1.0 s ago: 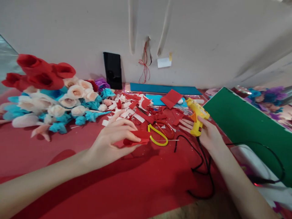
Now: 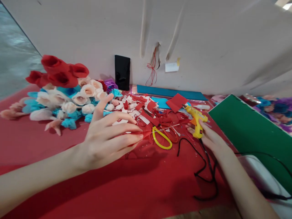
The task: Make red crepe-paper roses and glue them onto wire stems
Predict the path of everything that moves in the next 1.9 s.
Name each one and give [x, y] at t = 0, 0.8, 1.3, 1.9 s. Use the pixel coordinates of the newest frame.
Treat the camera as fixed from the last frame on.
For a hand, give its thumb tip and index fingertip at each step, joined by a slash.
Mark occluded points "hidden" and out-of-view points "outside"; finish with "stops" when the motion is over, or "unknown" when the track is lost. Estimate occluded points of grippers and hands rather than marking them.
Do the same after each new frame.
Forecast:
yellow hot glue gun: [197, 117] hidden hidden [185, 114]

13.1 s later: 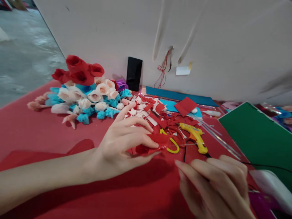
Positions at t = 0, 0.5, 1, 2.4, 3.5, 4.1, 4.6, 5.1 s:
red crepe-paper rose on wire stem: [156, 142] [158, 153] [160, 154] [162, 152] [164, 140] [164, 140] [166, 138] [169, 136]
left hand: [157, 147]/[154, 148] [157, 157]/[156, 161] [157, 162]/[158, 162] [156, 158]/[158, 163] [162, 154]/[162, 148] [161, 152]/[159, 149] [162, 157]/[161, 147] [159, 150]/[159, 153]
right hand: [182, 171]/[180, 167] [173, 170]/[166, 169] [173, 167]/[171, 165] [174, 160]/[170, 148] [165, 151]/[156, 138] [163, 151]/[156, 137] [164, 148]/[157, 142] [168, 146]/[165, 146]

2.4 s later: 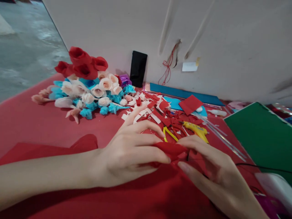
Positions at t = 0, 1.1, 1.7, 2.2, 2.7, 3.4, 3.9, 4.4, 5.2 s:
red crepe-paper rose on wire stem: [169, 151] [171, 138] [171, 138] [172, 136] [176, 134] [166, 143] [159, 142] [157, 144] [157, 149]
left hand: [163, 157]/[165, 162] [169, 153]/[168, 147] [167, 151]/[165, 148] [169, 156]/[167, 145] [165, 149]/[165, 152] [169, 160]/[170, 157] [171, 156]/[167, 150] [171, 159]/[168, 160] [172, 163]/[169, 154]
right hand: [180, 160]/[176, 147] [172, 150]/[162, 136] [170, 150]/[162, 135] [171, 147]/[163, 140] [175, 145]/[172, 145] [169, 154]/[162, 143] [166, 156]/[163, 155] [168, 159]/[168, 168] [170, 158]/[169, 166]

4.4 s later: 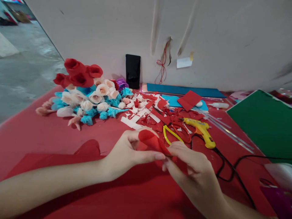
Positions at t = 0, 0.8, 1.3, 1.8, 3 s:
red crepe-paper rose on wire stem: [152, 143] [152, 148] [153, 153] [154, 153] [152, 141]
left hand: [166, 157]/[163, 157] [167, 161]/[164, 152] [163, 167]/[166, 159] [163, 159]/[166, 154] [161, 144]/[160, 142]
right hand: [164, 157]/[165, 166] [166, 156]/[166, 163] [169, 164]/[171, 174] [167, 162]/[167, 163] [210, 126]/[207, 126]

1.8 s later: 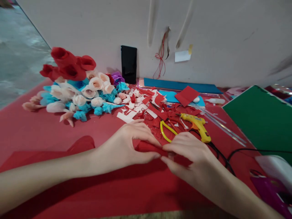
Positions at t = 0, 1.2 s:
red crepe-paper rose on wire stem: [150, 148] [148, 136]
left hand: [159, 154]/[162, 149] [158, 139]/[156, 137]
right hand: [163, 156]/[164, 157] [207, 120]/[204, 120]

